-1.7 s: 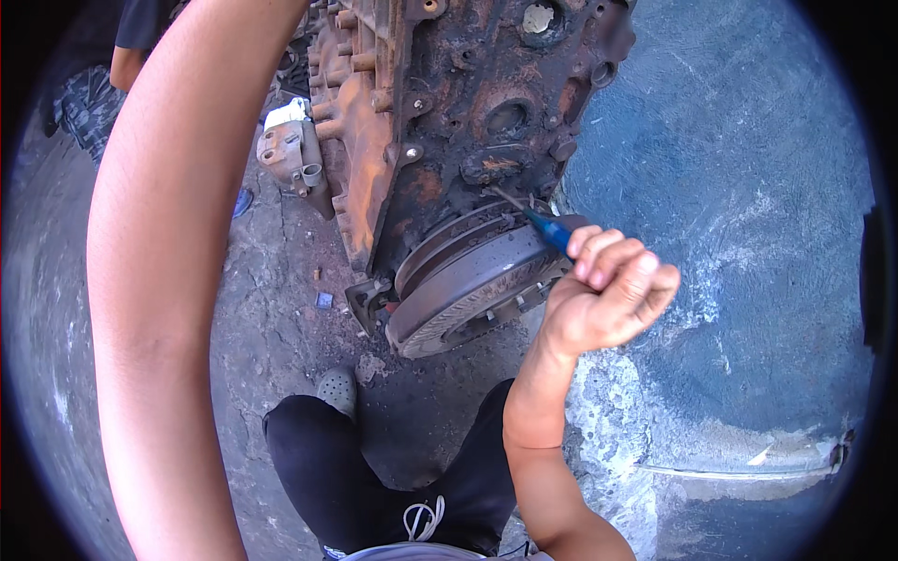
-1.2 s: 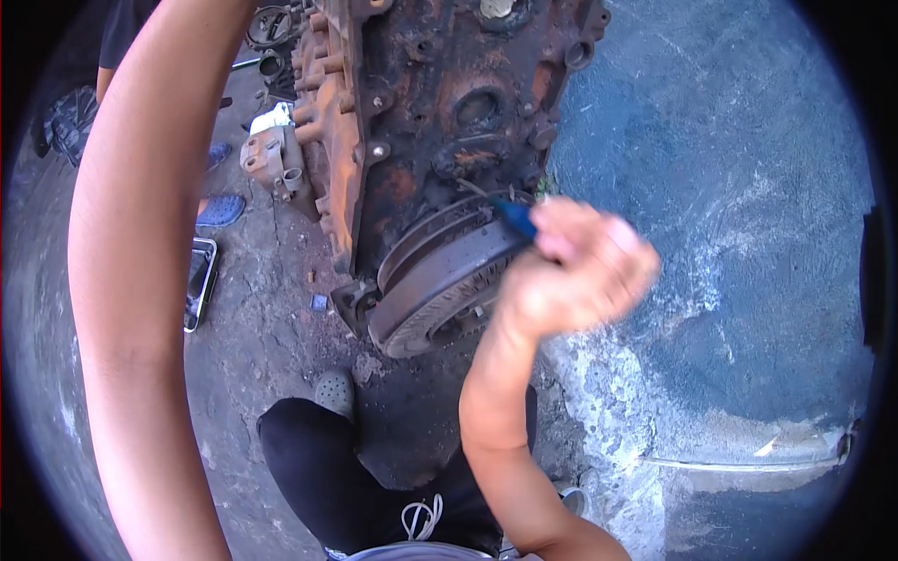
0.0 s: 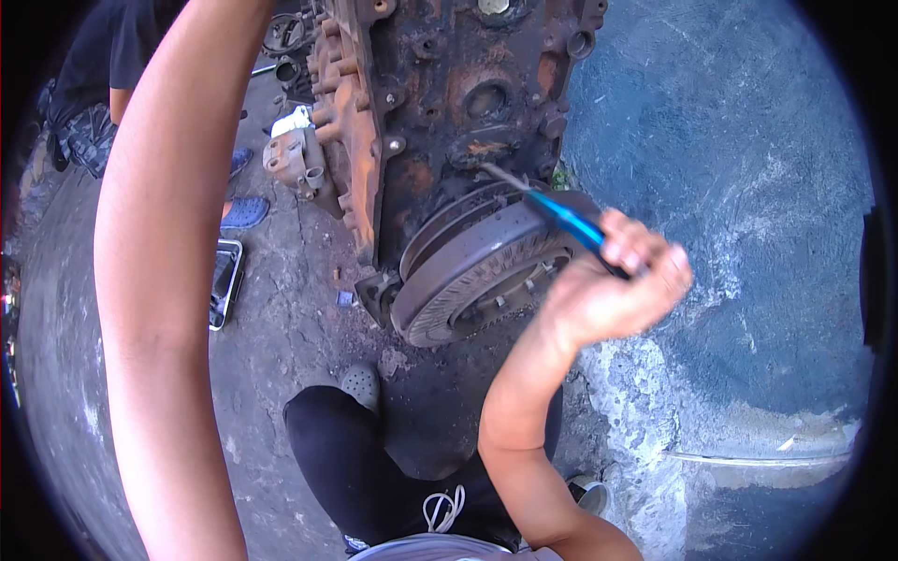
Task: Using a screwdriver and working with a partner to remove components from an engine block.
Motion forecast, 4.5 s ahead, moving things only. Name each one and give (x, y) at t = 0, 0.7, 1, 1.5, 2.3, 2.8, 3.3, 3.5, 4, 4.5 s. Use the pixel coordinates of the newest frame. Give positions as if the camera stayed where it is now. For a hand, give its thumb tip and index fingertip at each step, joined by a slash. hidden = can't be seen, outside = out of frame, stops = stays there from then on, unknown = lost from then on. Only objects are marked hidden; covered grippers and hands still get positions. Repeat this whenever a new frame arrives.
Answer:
blue-handled screwdriver: (558, 215) (542, 203) (546, 193) (543, 189) (521, 165) (541, 172) (514, 177) (530, 164) (480, 150) (496, 145)
right hand: (687, 256)/(650, 271) (674, 246)/(642, 254) (688, 242)/(644, 249) (680, 223)/(654, 236) (654, 156)/(631, 176) (705, 172)/(671, 194) (667, 184)/(626, 213) (717, 180)/(684, 200) (592, 87)/(590, 118) (659, 98)/(629, 136)

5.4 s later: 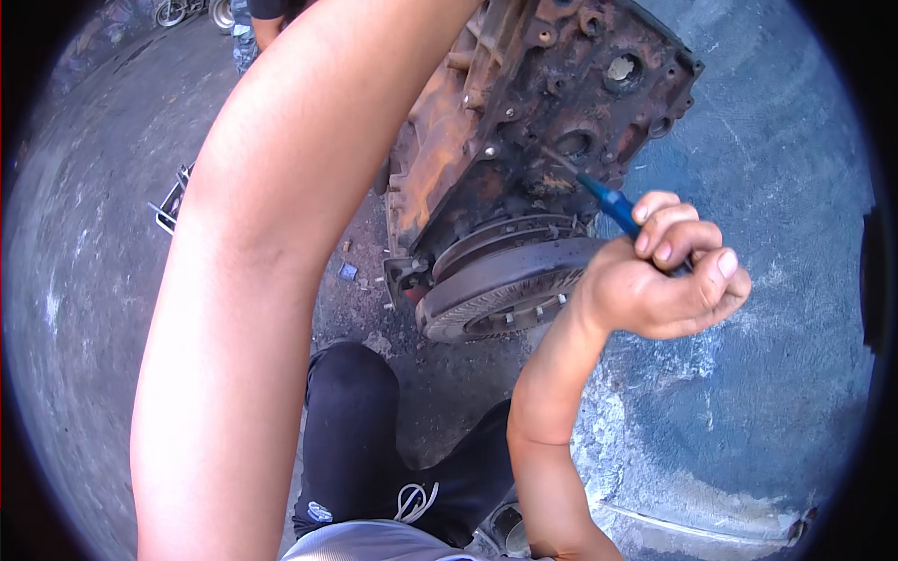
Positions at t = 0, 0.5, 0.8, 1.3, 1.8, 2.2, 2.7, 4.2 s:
blue-handled screwdriver: (609, 201) (572, 196) (565, 224) (526, 199) (477, 228) (488, 219) (543, 198) (539, 216)
right hand: (736, 260)/(715, 251) (662, 245)/(646, 240) (629, 324)/(620, 314) (433, 289)/(464, 301) (384, 340)/(431, 351) (390, 300)/(432, 316) (457, 219)/(489, 259) (600, 321)/(582, 307)

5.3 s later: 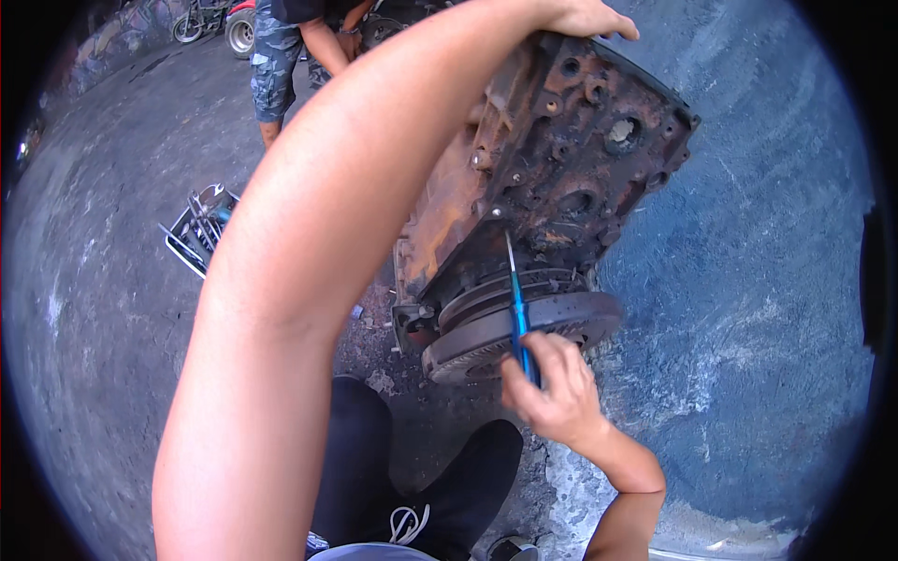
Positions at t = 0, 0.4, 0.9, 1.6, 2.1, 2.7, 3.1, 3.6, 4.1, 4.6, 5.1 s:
blue-handled screwdriver: (519, 311) (546, 285) (541, 272) (540, 274) (536, 270) (529, 275) (525, 273) (542, 263) (554, 265) (554, 270) (536, 285)
left hand: (618, 37)/(625, 36) (623, 29)/(587, 23) (618, 34)/(585, 27) (625, 42)/(598, 33) (619, 39)/(590, 28) (625, 37)/(593, 27) (618, 44)/(593, 31) (617, 39)/(589, 28) (609, 31)/(584, 22) (619, 37)/(591, 28) (632, 54)/(607, 42)
right hand: (501, 404)/(502, 378) (561, 345)/(561, 305) (575, 297)/(574, 270) (561, 292)/(567, 269) (555, 284)/(565, 270) (552, 281)/(566, 266) (540, 282)/(556, 270) (565, 273)/(582, 258) (570, 274)/(586, 261) (559, 287)/(574, 281) (536, 284)/(558, 274)

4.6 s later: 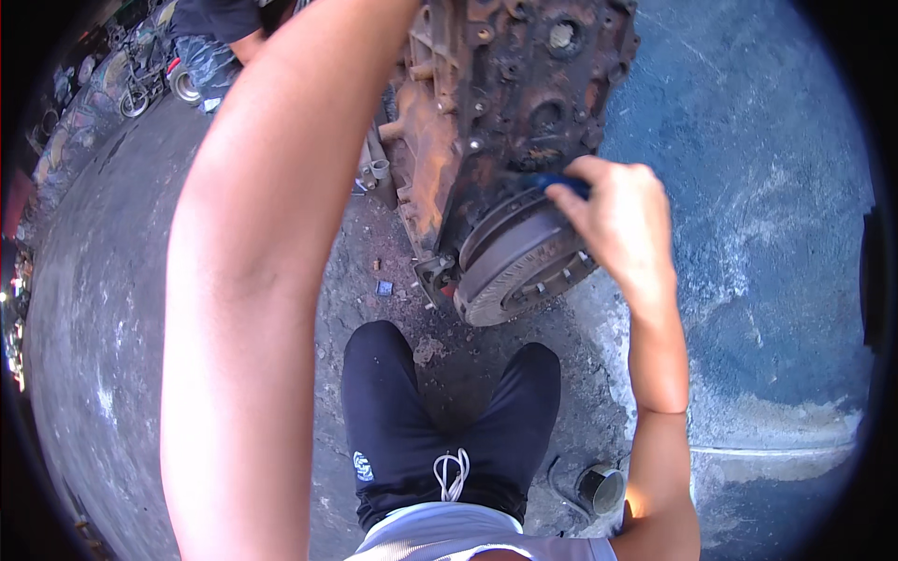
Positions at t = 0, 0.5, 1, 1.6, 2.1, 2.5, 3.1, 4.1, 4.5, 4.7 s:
blue-handled screwdriver: (547, 182) (537, 202) (535, 182) (540, 183) (539, 183) (541, 185) (556, 190) (533, 189) (532, 186) (530, 182)
left hand: outside outside outside (380, 259)/(383, 254) (400, 256)/(420, 257) (400, 257)/(418, 256) (406, 256)/(422, 256) (373, 257)/(383, 262) (417, 266)/(421, 299) (418, 262)/(414, 294)
right hand: (557, 196)/(570, 187) (536, 201)/(554, 186) (561, 140)/(567, 131) (562, 140)/(565, 137) (565, 144)/(569, 141) (568, 144)/(573, 145) (581, 146)/(588, 146) (563, 146)/(570, 143) (562, 146)/(568, 142) (559, 139)/(567, 135)

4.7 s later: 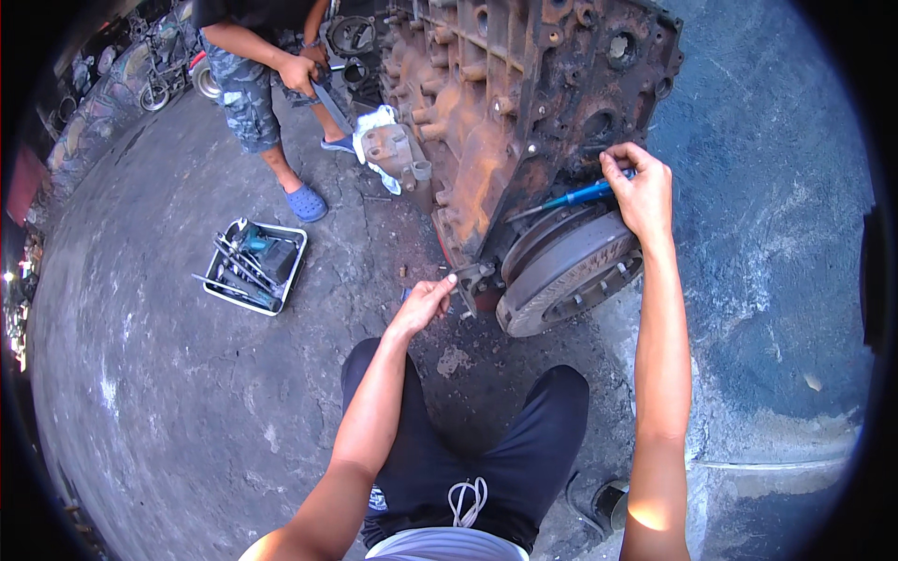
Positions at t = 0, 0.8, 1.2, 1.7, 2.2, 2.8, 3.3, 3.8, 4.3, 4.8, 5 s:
left hand: (451, 275)/(444, 308) (466, 282)/(450, 311) (464, 281)/(448, 310) (465, 281)/(450, 310) (467, 283)/(455, 311) (423, 228)/(409, 256) (532, 1)/outside outside outside outside outside

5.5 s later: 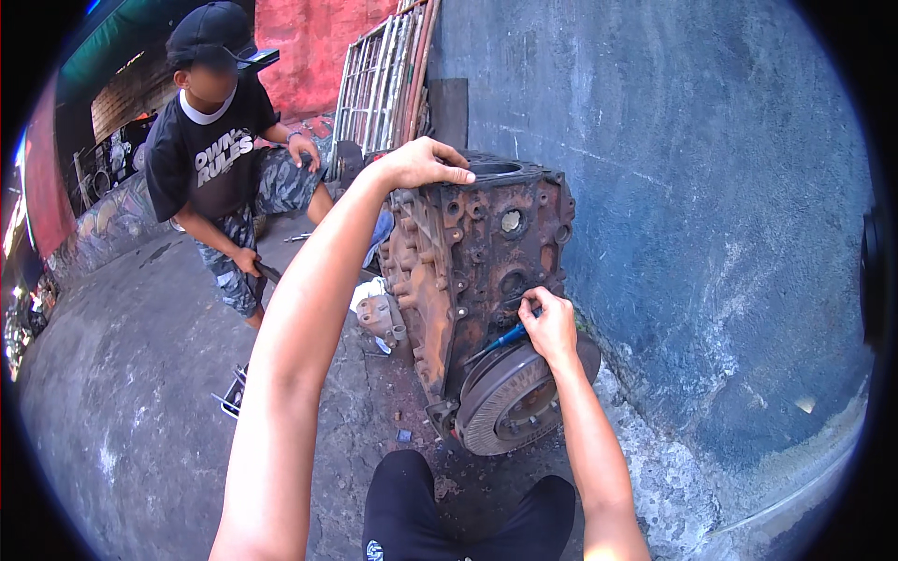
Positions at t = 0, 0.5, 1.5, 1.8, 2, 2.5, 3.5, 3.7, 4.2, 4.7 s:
blue-handled screwdriver: (507, 338) (505, 336) (524, 317) (537, 308) (535, 283) (495, 238) (494, 266) (495, 266) (498, 253) (491, 273)
left hand: (472, 180)/(460, 166) (474, 182)/(461, 170) (477, 158)/(458, 151) (476, 149)/(458, 141) (477, 149)/(460, 142) (480, 157)/(462, 150) (484, 184)/(469, 175) (486, 180)/(469, 173) (483, 180)/(470, 172) (486, 174)/(475, 177)
right hand: (523, 303)/(527, 296) (523, 302)/(527, 296) (563, 277)/(564, 275) (574, 314)/(564, 305) (548, 313)/(551, 290) (533, 272)/(518, 236) (501, 295)/(502, 262) (504, 293)/(501, 261) (516, 284)/(517, 256) (494, 301)/(504, 276)

